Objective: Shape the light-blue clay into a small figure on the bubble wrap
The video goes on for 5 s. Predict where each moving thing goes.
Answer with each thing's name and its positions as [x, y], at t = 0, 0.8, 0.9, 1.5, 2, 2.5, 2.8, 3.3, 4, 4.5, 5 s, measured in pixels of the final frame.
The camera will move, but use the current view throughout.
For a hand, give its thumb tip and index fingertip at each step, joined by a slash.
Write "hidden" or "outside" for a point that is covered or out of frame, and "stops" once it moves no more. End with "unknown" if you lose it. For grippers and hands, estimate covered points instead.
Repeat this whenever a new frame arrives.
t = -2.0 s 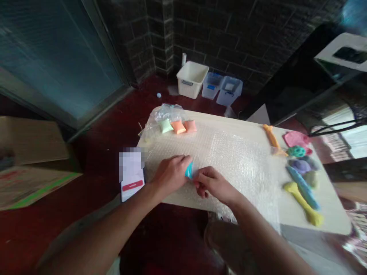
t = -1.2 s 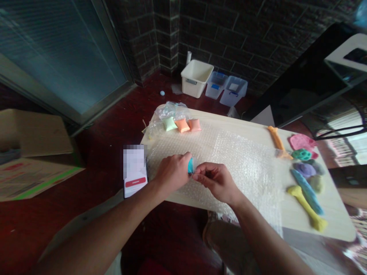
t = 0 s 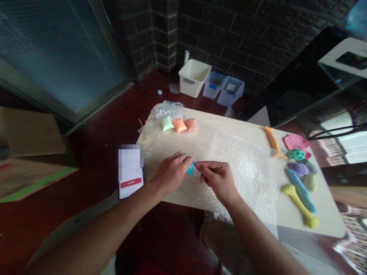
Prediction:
light-blue clay in clear plastic packet: [190, 169] [190, 165] [189, 164] [193, 164] [192, 164] [193, 168] [191, 165] [190, 165] [190, 165] [186, 162] [191, 171]
left hand: [186, 165]/[189, 168] [184, 165]/[192, 161] [184, 166]/[191, 159] [186, 163]/[196, 161] [194, 168]/[195, 161] [202, 175]/[198, 162] [196, 168]/[196, 160] [203, 169]/[195, 165] [206, 170]/[194, 169] [204, 168]/[190, 171] [202, 184]/[199, 177]
right hand: [195, 165]/[192, 168] [197, 161]/[192, 162] [198, 162]/[191, 161] [205, 161]/[196, 160] [202, 162]/[196, 159] [210, 161]/[202, 163] [208, 159]/[198, 161] [214, 160]/[205, 162] [214, 163]/[205, 163] [214, 160]/[205, 161] [195, 172]/[195, 167]

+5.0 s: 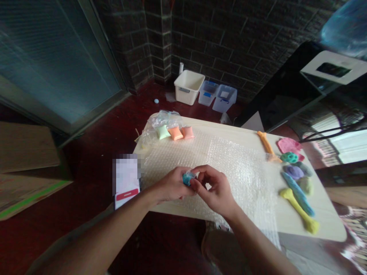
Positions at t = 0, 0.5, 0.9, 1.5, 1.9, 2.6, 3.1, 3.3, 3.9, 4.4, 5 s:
light-blue clay in clear plastic packet: [188, 179] [188, 179] [188, 176] [190, 169] [191, 172] [189, 174] [193, 172] [192, 174] [189, 169] [188, 172] [193, 176]
left hand: [200, 192]/[197, 185] [196, 188]/[190, 184] [185, 179]/[186, 174] [199, 177]/[193, 170] [198, 180]/[193, 179] [196, 182]/[192, 180] [195, 172]/[196, 177] [194, 172]/[195, 175] [189, 160]/[186, 170] [187, 156]/[181, 171] [196, 168]/[192, 178]
right hand: [192, 180]/[192, 175] [191, 183]/[194, 188] [183, 185]/[190, 188] [200, 171]/[204, 168] [197, 178]/[202, 177] [196, 181]/[200, 175] [195, 183]/[197, 180] [194, 183]/[196, 185] [199, 171]/[202, 174] [203, 175]/[197, 164] [203, 174]/[196, 173]

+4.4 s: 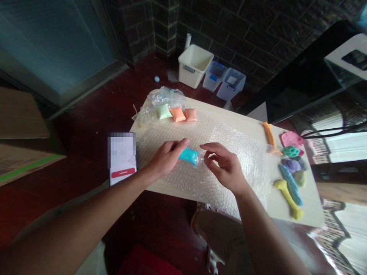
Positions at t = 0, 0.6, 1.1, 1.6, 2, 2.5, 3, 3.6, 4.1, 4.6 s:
light-blue clay in clear plastic packet: [189, 156] [194, 161] [191, 155] [191, 159] [195, 152] [195, 153] [192, 159] [190, 158] [190, 159] [192, 155]
left hand: [189, 139]/[182, 154] [198, 153]/[192, 162] [196, 146]/[192, 159] [199, 151]/[194, 161] [203, 151]/[198, 148] [201, 154]/[201, 150] [194, 162]/[201, 152] [193, 161]/[200, 150] [190, 163]/[198, 151] [202, 161]/[192, 163]
right hand: [205, 160]/[200, 148] [205, 160]/[196, 157] [207, 153]/[208, 156] [193, 165]/[199, 165] [205, 154]/[206, 158] [206, 154]/[207, 159] [199, 164]/[198, 168] [199, 161]/[193, 161] [196, 167]/[187, 164] [208, 153]/[200, 151]

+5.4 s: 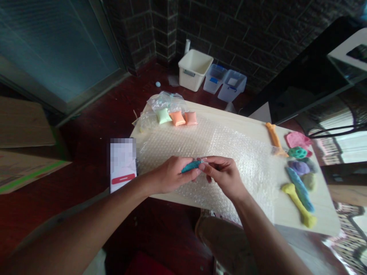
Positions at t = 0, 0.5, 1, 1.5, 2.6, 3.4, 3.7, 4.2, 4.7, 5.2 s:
light-blue clay in clear plastic packet: [192, 166] [190, 174] [190, 159] [188, 163] [193, 158] [184, 173] [184, 172] [185, 166] [185, 166] [187, 158]
left hand: [202, 172]/[196, 178] [201, 176]/[203, 185] [195, 146]/[194, 156] [194, 151]/[192, 161] [201, 160]/[200, 169] [196, 167]/[187, 178] [191, 164]/[186, 176] [187, 156]/[184, 165] [186, 157]/[183, 164] [198, 163]/[196, 163]
right hand: [199, 166]/[197, 163] [199, 171]/[197, 166] [204, 164]/[198, 154] [204, 163]/[196, 156] [200, 163]/[198, 163] [197, 174]/[195, 168] [196, 174]/[195, 172] [199, 170]/[194, 164] [197, 172]/[192, 164] [204, 163]/[195, 157]

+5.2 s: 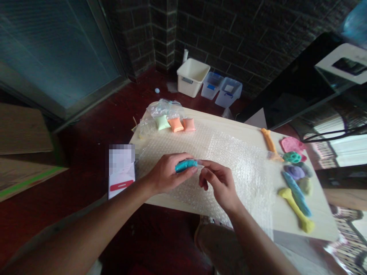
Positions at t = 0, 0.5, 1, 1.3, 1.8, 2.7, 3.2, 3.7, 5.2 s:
light-blue clay in clear plastic packet: [186, 164] [184, 173] [187, 168] [188, 168] [183, 171] [182, 171] [183, 171] [183, 168] [183, 171]
left hand: [196, 169]/[194, 169] [190, 178]/[184, 179] [189, 175]/[188, 168] [185, 171]/[188, 169] [183, 174]/[183, 165] [177, 172]/[185, 167] [182, 172]/[189, 164] [180, 170]/[183, 166] [181, 174]/[185, 169]
right hand: [202, 169]/[193, 163] [190, 188]/[183, 172] [190, 179]/[189, 164] [190, 176]/[188, 167] [185, 185]/[182, 173] [184, 181]/[182, 169] [190, 185]/[184, 166] [189, 180]/[184, 168] [187, 181]/[183, 168]

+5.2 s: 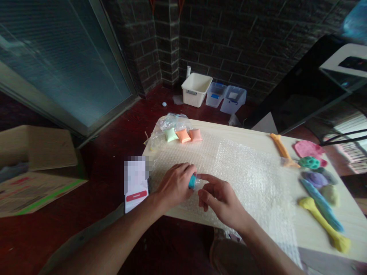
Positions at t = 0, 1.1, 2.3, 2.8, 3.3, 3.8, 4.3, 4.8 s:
light-blue clay in clear plastic packet: [193, 181] [197, 178] [191, 186] [201, 171] [202, 168] [205, 176] stops
left hand: [190, 184]/[194, 179] [201, 184]/[199, 179] [190, 188]/[192, 186] [204, 180]/[197, 175] [200, 169]/[199, 166] [203, 176]/[206, 172] [207, 181]/[206, 166] [208, 185]/[209, 177]
right hand: [197, 191]/[192, 178] [202, 185]/[197, 172] [191, 208]/[187, 193] [210, 174]/[206, 179] [207, 172]/[212, 187] [204, 182]/[203, 172] [209, 179]/[209, 172] [210, 178]/[210, 174]

